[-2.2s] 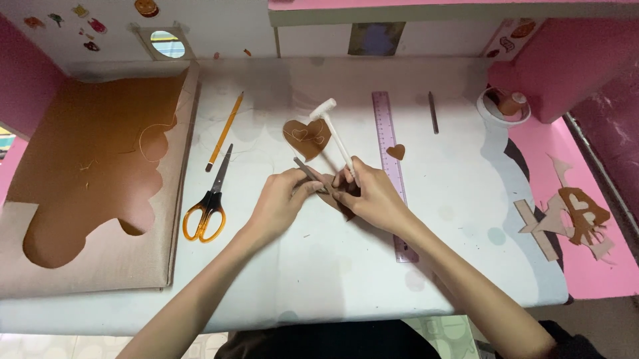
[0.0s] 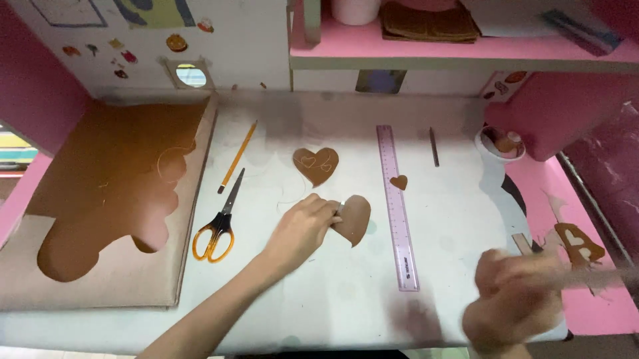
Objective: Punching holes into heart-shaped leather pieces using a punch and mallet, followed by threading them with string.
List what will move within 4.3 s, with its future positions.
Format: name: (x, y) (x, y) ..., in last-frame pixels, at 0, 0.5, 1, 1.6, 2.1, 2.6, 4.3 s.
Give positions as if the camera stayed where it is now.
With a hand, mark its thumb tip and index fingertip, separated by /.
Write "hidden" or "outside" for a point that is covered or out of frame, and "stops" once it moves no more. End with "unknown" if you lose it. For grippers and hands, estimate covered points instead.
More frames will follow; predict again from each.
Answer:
small white mallet: (584, 278) (452, 188) (343, 165) (339, 175) (339, 176) (380, 159) (381, 219)
metal hole punch: (336, 212) (338, 217) (328, 205) (320, 202) (321, 203) (338, 209) (337, 212)
left hand: (333, 221)/(331, 227) (334, 222)/(333, 227) (336, 216)/(328, 224) (334, 215)/(338, 215) (336, 216)/(340, 216) (340, 220)/(335, 225) (333, 222)/(330, 230)
right hand: (487, 269)/(489, 267) (451, 242)/(444, 248) (346, 222)/(358, 213) (343, 224)/(356, 218) (343, 224)/(357, 218) (372, 195)/(374, 213) (410, 264)/(417, 251)

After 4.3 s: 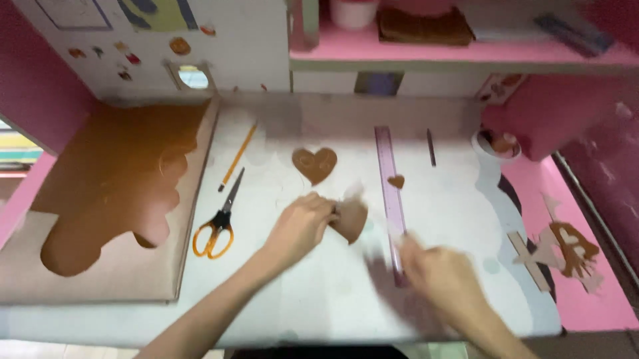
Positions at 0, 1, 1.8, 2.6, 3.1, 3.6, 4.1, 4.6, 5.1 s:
small white mallet: (377, 219) (356, 165) (340, 176) (341, 176) (536, 165) (371, 215) (369, 225) (376, 224) (364, 170)
metal hole punch: (334, 211) (334, 204) (317, 204) (328, 207) (336, 210) (337, 213) (334, 218) (338, 217) (331, 213)
right hand: (406, 263)/(413, 251) (351, 224)/(363, 214) (340, 228)/(356, 217) (342, 227)/(358, 219) (503, 261)/(485, 270) (395, 262)/(405, 259) (399, 266)/(405, 260) (399, 261)/(410, 263) (358, 227)/(373, 222)

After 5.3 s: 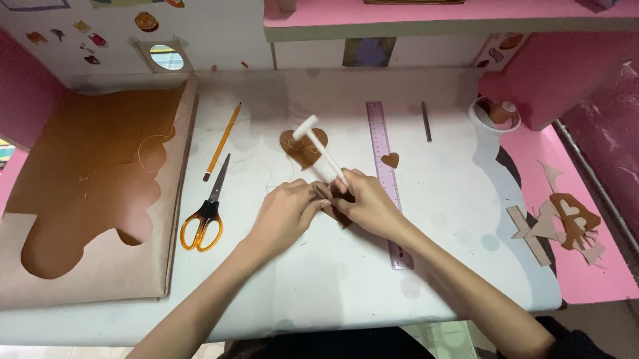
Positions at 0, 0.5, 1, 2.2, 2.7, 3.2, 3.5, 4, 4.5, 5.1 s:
small white mallet: (323, 151) (324, 156) (324, 153) (446, 143) (370, 202) (371, 204) (374, 203) (374, 207) (372, 217) (506, 162)
metal hole punch: (319, 191) (310, 186) (313, 187) (331, 191) (331, 189) (329, 193) (329, 189) (330, 201) (327, 198) (323, 188)
large brown leather heart: (338, 210) (336, 207) (336, 208) (343, 204) (343, 201) (341, 205) (340, 199) (342, 208) (342, 205) (340, 197)
right hand: (336, 203)/(345, 195) (334, 201)/(346, 196) (335, 200)/(346, 195) (450, 221)/(436, 232) (407, 238)/(412, 236) (407, 255)/(409, 237) (414, 245)/(423, 244) (419, 247)/(416, 243) (422, 255)/(419, 245) (518, 177)/(523, 196)

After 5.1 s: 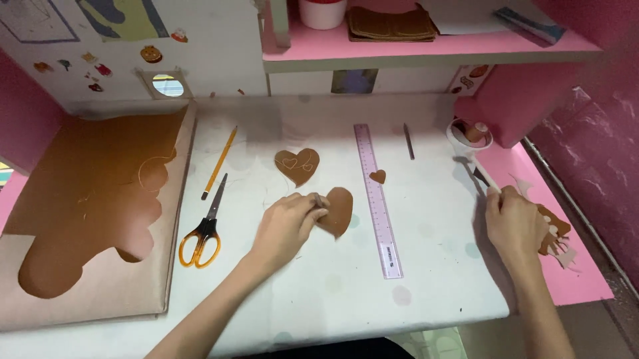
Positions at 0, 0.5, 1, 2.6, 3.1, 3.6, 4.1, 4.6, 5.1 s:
small white mallet: (483, 177) (450, 180) stops
metal hole punch: (319, 202) (301, 220) (321, 233) (304, 121) stops
large brown leather heart: (334, 211) (342, 194) (345, 192) (350, 202) (369, 197) stops
left hand: (321, 210)/(322, 211) (321, 210)/(331, 203) (323, 216)/(335, 211) (274, 123)/(266, 106) (244, 141)/(239, 140) (249, 149)/(245, 147) (258, 144)/(253, 143) (252, 144)/(260, 145) (258, 148)/(267, 150)
right hand: (495, 190)/(501, 207) (397, 189)/(415, 172) (336, 197)/(343, 206) (368, 187)/(378, 169) unknown

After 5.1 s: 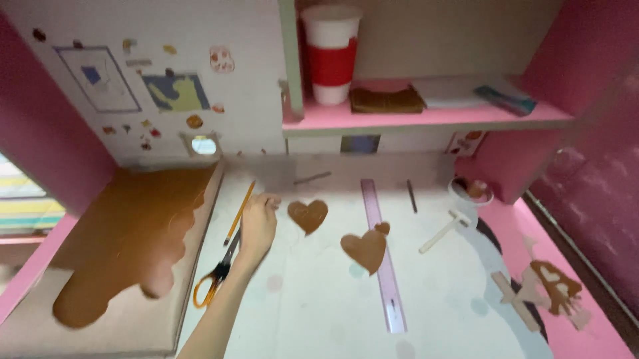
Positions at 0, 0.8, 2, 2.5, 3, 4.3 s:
large brown leather heart: (364, 249) (364, 250) (346, 168) (374, 102) (395, 82) (338, 149)
needle with pale thread: (277, 200) (349, 218) (284, 143) (360, 166) hidden (292, 137)
left hand: (268, 201)/(277, 204) (353, 247)/(343, 233) (232, 106)/(249, 124) (428, 293)/(408, 291) (413, 341)/(417, 341) (237, 107)/(250, 139)
right hand: (569, 252)/(558, 239) (544, 250)/(535, 234) (365, 163)/(362, 162) (383, 101)/(381, 92) (412, 71)/(424, 78) (356, 140)/(355, 135)

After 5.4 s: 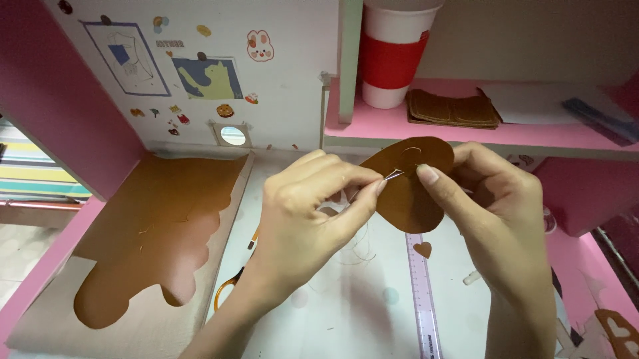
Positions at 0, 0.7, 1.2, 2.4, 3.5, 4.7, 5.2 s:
large brown leather heart: (407, 183) (394, 167) (383, 167) (407, 178) (400, 198) (600, 154) outside
needle with pale thread: (390, 177) (382, 168) (378, 163) (401, 156) (330, 174) hidden hidden
left hand: (377, 180)/(376, 196) (375, 180)/(385, 177) (365, 173)/(378, 174) (353, 150)/(362, 140) (242, 98)/(260, 104) unknown
right hand: (425, 170)/(429, 178) (411, 163)/(407, 161) (409, 169)/(394, 164) (416, 166)/(417, 161) (408, 181)/(401, 180) (604, 151)/(594, 152) outside

